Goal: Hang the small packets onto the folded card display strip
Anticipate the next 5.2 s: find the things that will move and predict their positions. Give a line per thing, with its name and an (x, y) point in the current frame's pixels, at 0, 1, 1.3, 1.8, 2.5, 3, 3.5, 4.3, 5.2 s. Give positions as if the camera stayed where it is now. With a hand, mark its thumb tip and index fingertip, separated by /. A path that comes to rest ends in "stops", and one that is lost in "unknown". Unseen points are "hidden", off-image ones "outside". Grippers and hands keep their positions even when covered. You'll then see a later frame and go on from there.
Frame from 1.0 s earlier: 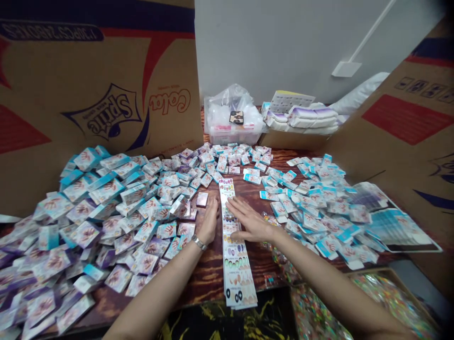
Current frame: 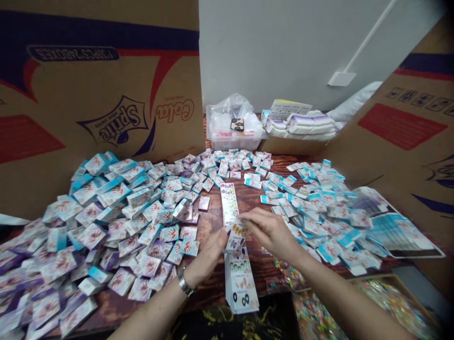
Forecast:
nail sticker strip: (235, 231) (236, 230) hidden hidden hidden (271, 243) (273, 246) (276, 254) hidden
small blue and white box: (252, 179) (252, 179) (254, 181) (249, 201) (255, 207) (243, 226) (234, 231) (237, 247) (233, 247)
small blue and white box: hidden hidden hidden (257, 234) (257, 234) (257, 234) (259, 220) (256, 216) (256, 216)
left hand: (232, 230)/(240, 227) (238, 235)/(235, 226) (240, 228)/(237, 217) (240, 231)/(241, 229) (262, 233)/(247, 205) (250, 239)/(246, 218) (242, 246)/(238, 225) (236, 254)/(235, 233) (238, 258)/(238, 236)
right hand: (246, 224)/(235, 221) (241, 233)/(236, 228) (253, 184)/(250, 189) (249, 198)/(251, 196) (258, 200)/(254, 203) (274, 239)/(276, 245) (257, 224)/(256, 229) (273, 261)/(272, 258) (253, 257)/(240, 253)

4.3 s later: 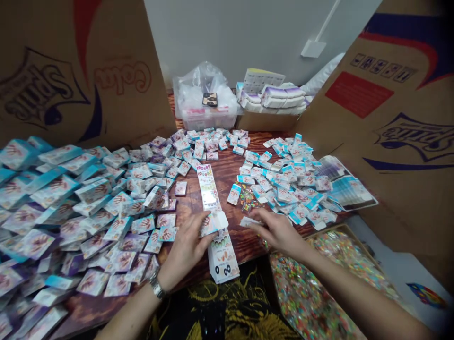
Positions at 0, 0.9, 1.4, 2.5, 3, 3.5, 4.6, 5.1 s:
small blue and white box: (212, 224) (208, 225) (211, 221) (212, 217) (212, 216) (211, 217) (189, 200) (192, 191)
left hand: (211, 231)/(209, 211) (213, 235)/(212, 214) (208, 232)/(211, 212) (204, 229)/(211, 211) (207, 227)/(206, 203) (210, 226)/(201, 201) (189, 208)/(182, 185) (191, 209)/(190, 193)
right hand: (247, 230)/(247, 228) (226, 230)/(213, 230) (219, 218)/(221, 214) (218, 212)/(214, 207) (216, 216)/(210, 213) (218, 222)/(215, 208) (208, 212)/(202, 193) (211, 219)/(201, 201)

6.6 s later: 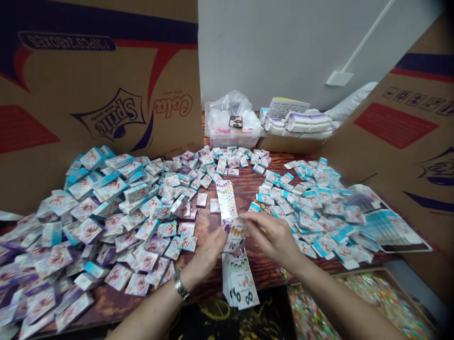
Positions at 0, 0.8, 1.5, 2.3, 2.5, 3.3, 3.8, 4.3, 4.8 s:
nail sticker strip: (234, 231) (232, 231) hidden hidden hidden (271, 248) (261, 225) (245, 235) (245, 239)
small blue and white box: (254, 208) (254, 208) (252, 217) (262, 218) (256, 243) (240, 242) (238, 239) (236, 239) (236, 243)
left hand: (232, 231)/(240, 230) (230, 229)/(237, 231) (245, 268)/(251, 247) (245, 242)/(250, 226) (254, 234)/(263, 232) (240, 248)/(241, 226) (238, 247)/(239, 225) (231, 248)/(236, 226) (230, 252)/(239, 230)
right hand: (248, 225)/(239, 219) (235, 239)/(230, 225) (254, 206)/(256, 210) (275, 209)/(275, 212) (266, 229)/(265, 232) (270, 242)/(268, 243) (267, 227)/(260, 220) (252, 241)/(247, 239) (252, 258)/(246, 259)

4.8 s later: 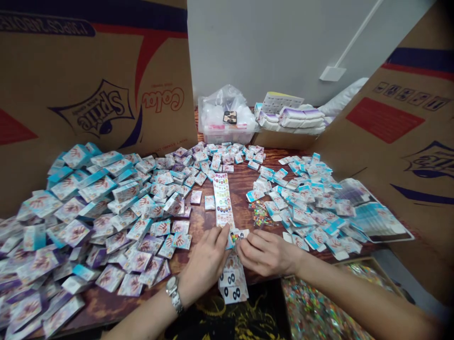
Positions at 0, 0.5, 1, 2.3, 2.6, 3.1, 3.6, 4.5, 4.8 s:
nail sticker strip: (226, 219) (226, 219) (226, 219) (226, 219) (226, 219) (227, 234) (225, 233) (226, 229) (228, 232)
small blue and white box: (231, 240) (232, 239) (233, 233) (229, 227) (211, 197) hidden hidden hidden hidden
left hand: (224, 249)/(233, 227) (229, 248)/(234, 225) (229, 244)/(232, 221) (226, 241)/(227, 217) (214, 203)/(208, 182) (230, 237)/(234, 235) (218, 220)/(230, 219) (222, 226)/(229, 227) (228, 235)/(233, 225)
right hand: (246, 255)/(241, 255) (246, 246)/(234, 238) (242, 243)/(235, 235) (237, 243)/(228, 229) (235, 220)/(230, 204) (228, 215)/(223, 211) (240, 235)/(230, 232) (232, 242)/(221, 236) (233, 232)/(227, 226)

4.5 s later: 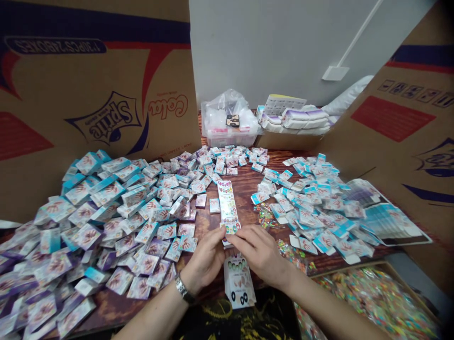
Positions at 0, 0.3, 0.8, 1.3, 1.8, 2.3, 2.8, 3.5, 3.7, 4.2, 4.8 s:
nail sticker strip: (231, 231) (234, 235) (245, 212) (253, 216) (261, 219) (263, 237) (258, 242) (248, 226) (231, 233) hidden hidden
small blue and white box: hidden hidden (262, 195) (259, 193) (240, 221) (227, 234) (227, 237) (228, 237) (226, 241) stops
left hand: (227, 229)/(234, 230) (234, 238)/(238, 228) (233, 236)/(228, 220) (237, 235)/(237, 224) (244, 230)/(243, 213) (231, 242)/(230, 222) (228, 245)/(224, 220) (228, 248)/(226, 226) stops
right hand: (238, 245)/(226, 238) (238, 235)/(231, 228) (247, 211)/(246, 215) (259, 192)/(260, 197) (263, 221)/(262, 224) (266, 237)/(265, 240) (258, 241)/(251, 236) (250, 228)/(245, 227) (244, 239)/(232, 239) (241, 250)/(229, 245) (232, 238)/(233, 226)

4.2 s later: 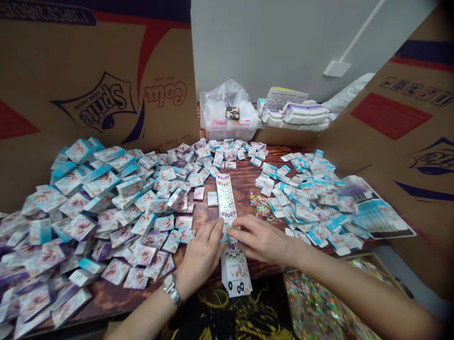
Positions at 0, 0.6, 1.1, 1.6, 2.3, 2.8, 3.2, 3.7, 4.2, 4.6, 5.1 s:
small blue and white box: (226, 233) (227, 232) (227, 229) (228, 231) (228, 226) (224, 230) (223, 227) (222, 224) (220, 227) (193, 195) hidden
left hand: (223, 241)/(227, 219) (223, 241)/(228, 220) (219, 240)/(228, 219) (219, 240)/(229, 221) (221, 239)/(228, 225) (218, 238)/(226, 224) (219, 237)/(220, 215) (221, 236)/(218, 214) (217, 230)/(217, 206) (208, 215)/(209, 195) (233, 257)/(241, 242)
right hand: (240, 241)/(228, 237) (231, 230)/(231, 218) (229, 230)/(236, 222) (230, 234)/(230, 224) (233, 229)/(231, 218) (229, 229)/(225, 221) (226, 225)/(224, 223) (231, 232)/(224, 218) (228, 229)/(220, 212) (229, 230)/(222, 204) (230, 233)/(222, 213)

